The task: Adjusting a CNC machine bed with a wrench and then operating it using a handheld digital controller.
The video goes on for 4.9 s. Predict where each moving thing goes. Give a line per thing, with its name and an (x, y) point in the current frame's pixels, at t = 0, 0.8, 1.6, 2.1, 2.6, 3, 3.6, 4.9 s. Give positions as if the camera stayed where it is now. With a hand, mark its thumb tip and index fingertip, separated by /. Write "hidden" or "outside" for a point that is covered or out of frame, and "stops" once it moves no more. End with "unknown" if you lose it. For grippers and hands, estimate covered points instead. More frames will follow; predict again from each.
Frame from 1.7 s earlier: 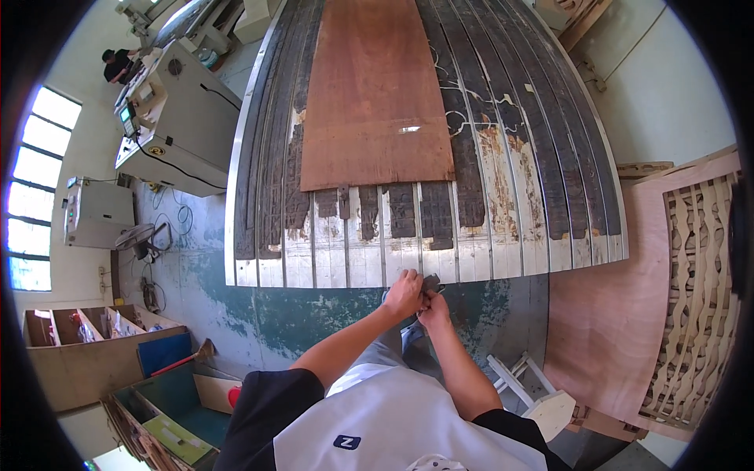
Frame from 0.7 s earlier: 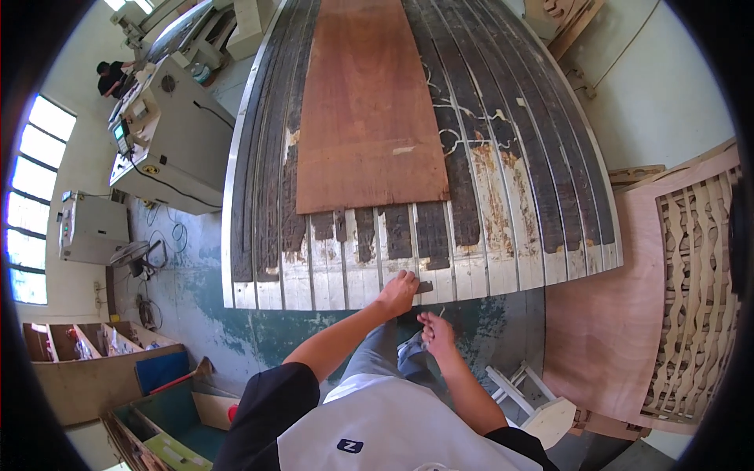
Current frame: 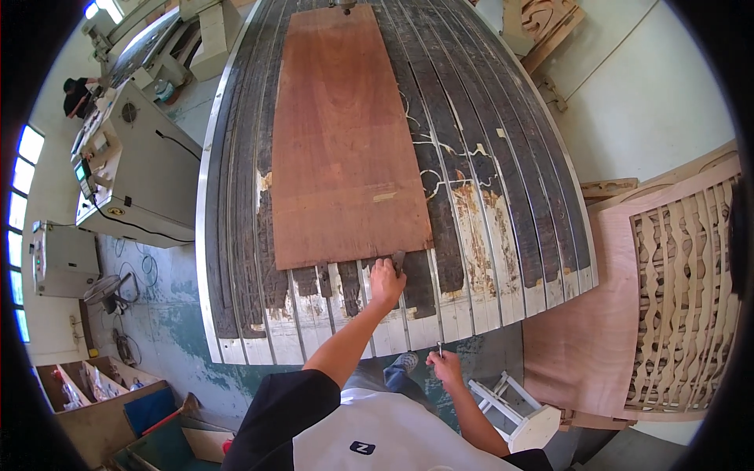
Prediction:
silver open-end wrench: (441, 352) (445, 348) (467, 333) (469, 333) (469, 326) (461, 301) (421, 278) (373, 277)
left hand: (400, 273)/(390, 267) (405, 273)/(392, 268) (393, 276)/(388, 268) (395, 273)/(383, 269) (390, 273)/(392, 270) (391, 269)/(393, 262) (346, 335)/(294, 320) unknown
right hand: (432, 353)/(430, 359) (435, 348)/(433, 354) (460, 336)/(458, 344) (463, 335)/(461, 344) (463, 331)/(462, 338) (460, 301)/(461, 300) (431, 290)/(426, 286) (364, 280)/(361, 282)

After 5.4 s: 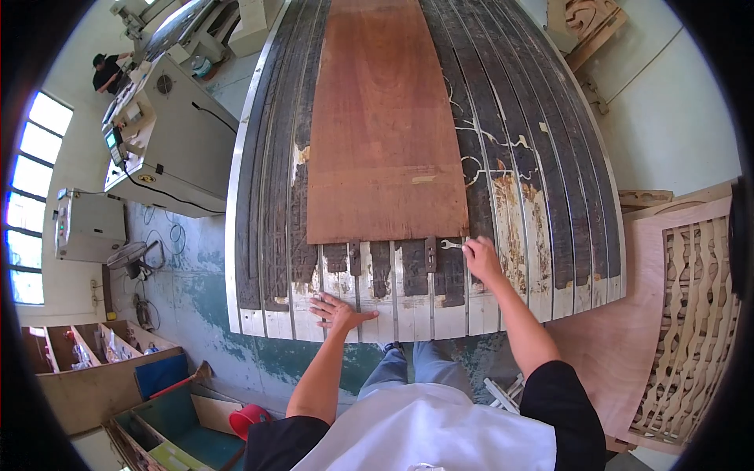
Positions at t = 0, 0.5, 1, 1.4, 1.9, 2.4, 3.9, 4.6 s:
silver open-end wrench: (456, 245) (443, 251) (435, 269) (418, 260) (443, 273) (440, 246) (422, 268) (370, 254)
right hand: (466, 249)/(467, 248) (450, 252)/(458, 251) (435, 273)/(434, 285) (410, 258)/(396, 257) (447, 280)/(447, 283) (447, 243)/(454, 243) (425, 267)/(414, 276) (378, 254)/(385, 256)

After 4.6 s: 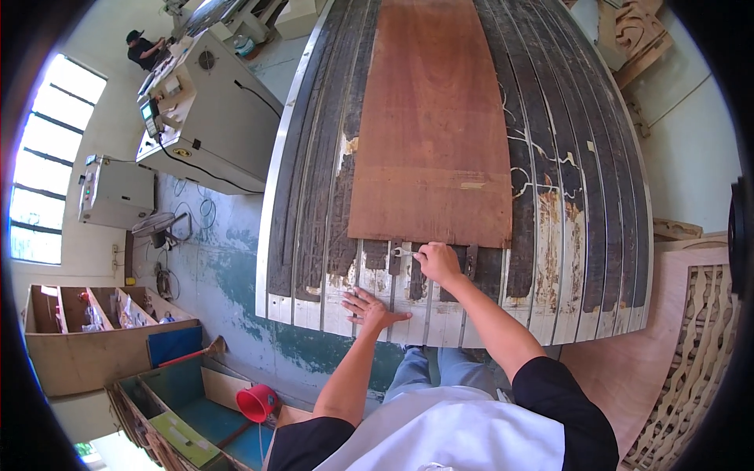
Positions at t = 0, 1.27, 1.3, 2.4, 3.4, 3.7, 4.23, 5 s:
silver open-end wrench: (409, 253) (378, 270) (377, 272) (263, 277) hidden hidden hidden hidden
left hand: (409, 314)/(352, 290) (359, 307)/(352, 288) (347, 310)/(345, 295) (244, 378)/(245, 377) (182, 234)/(184, 230) (168, 187)/(168, 178) (165, 131)/(169, 121) (158, 123)/(162, 121)
right hand: (417, 255)/(423, 257) (421, 262)/(427, 271) (421, 261)/(427, 270) (332, 274)/(337, 270) (172, 138)/(179, 122) (171, 124)/(182, 114) stops

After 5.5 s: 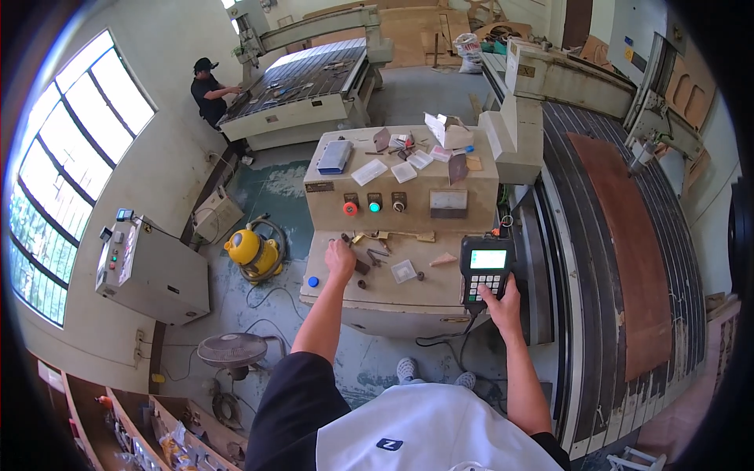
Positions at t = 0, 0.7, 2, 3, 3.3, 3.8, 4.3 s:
black handheld CNC controller with screen and keypad: (487, 270) (490, 266) (482, 268) (466, 260) stops
small metal router bit: (389, 259) (482, 283) (448, 281) hidden hidden hidden hidden
left hand: (346, 248)/(344, 247) (468, 288)/(469, 287) (457, 286)/(453, 282) (457, 281)/(450, 279) (455, 280)/(448, 279) stops
right hand: (482, 285)/(497, 270) (482, 286)/(482, 283) (479, 289)/(499, 268) (471, 282)/(489, 272) stops

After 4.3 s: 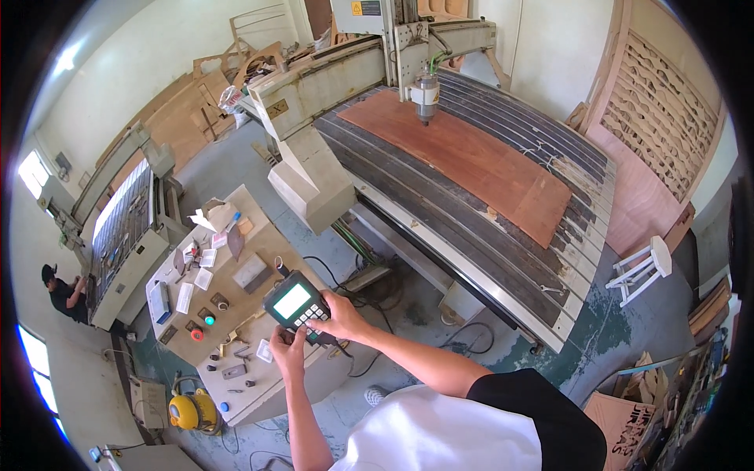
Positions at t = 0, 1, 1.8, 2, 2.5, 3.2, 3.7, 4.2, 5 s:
black handheld CNC controller with screen and keypad: (297, 306) (295, 307) (281, 297) (273, 292) (290, 315) (434, 397) (549, 393) (635, 338) (641, 273)
left hand: (302, 327)/(295, 336) (301, 327)/(295, 332) (279, 310)/(271, 307) (271, 305)/(262, 299) (283, 337)/(256, 326) (437, 419)/(422, 407) (546, 414)/(539, 402) (626, 358)/(620, 347) (636, 293)/(629, 287)
right hand: (311, 322)/(320, 301) (310, 322)/(317, 300) (296, 311)/(302, 274) (290, 304)/(295, 265) (321, 334)/(318, 271) (456, 414)/(456, 361) (557, 409)/(565, 364) (640, 351)/(643, 321) (648, 286)/(647, 262)

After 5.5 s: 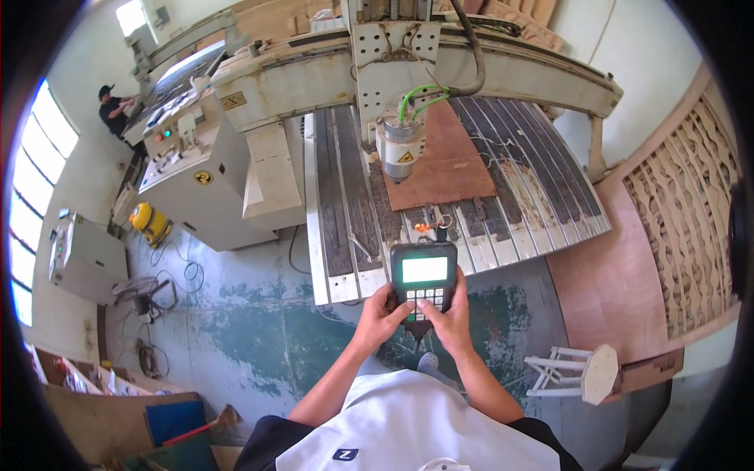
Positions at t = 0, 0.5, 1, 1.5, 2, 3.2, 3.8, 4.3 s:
black handheld CNC controller with screen and keypad: (424, 280) (428, 311) (399, 309) (395, 307) (392, 316) (384, 317) stops
left hand: (411, 303)/(406, 293) (424, 332)/(418, 317) (393, 335)/(389, 321) (386, 333)/(382, 319) (386, 341)/(384, 329) stops
right hand: (423, 300)/(444, 267) (436, 330)/(447, 286) (412, 341)/(431, 286) (405, 337)/(428, 287) (399, 339)/(419, 295) (396, 345)/(415, 296) (391, 338)/(406, 300) (393, 336)/(406, 302)

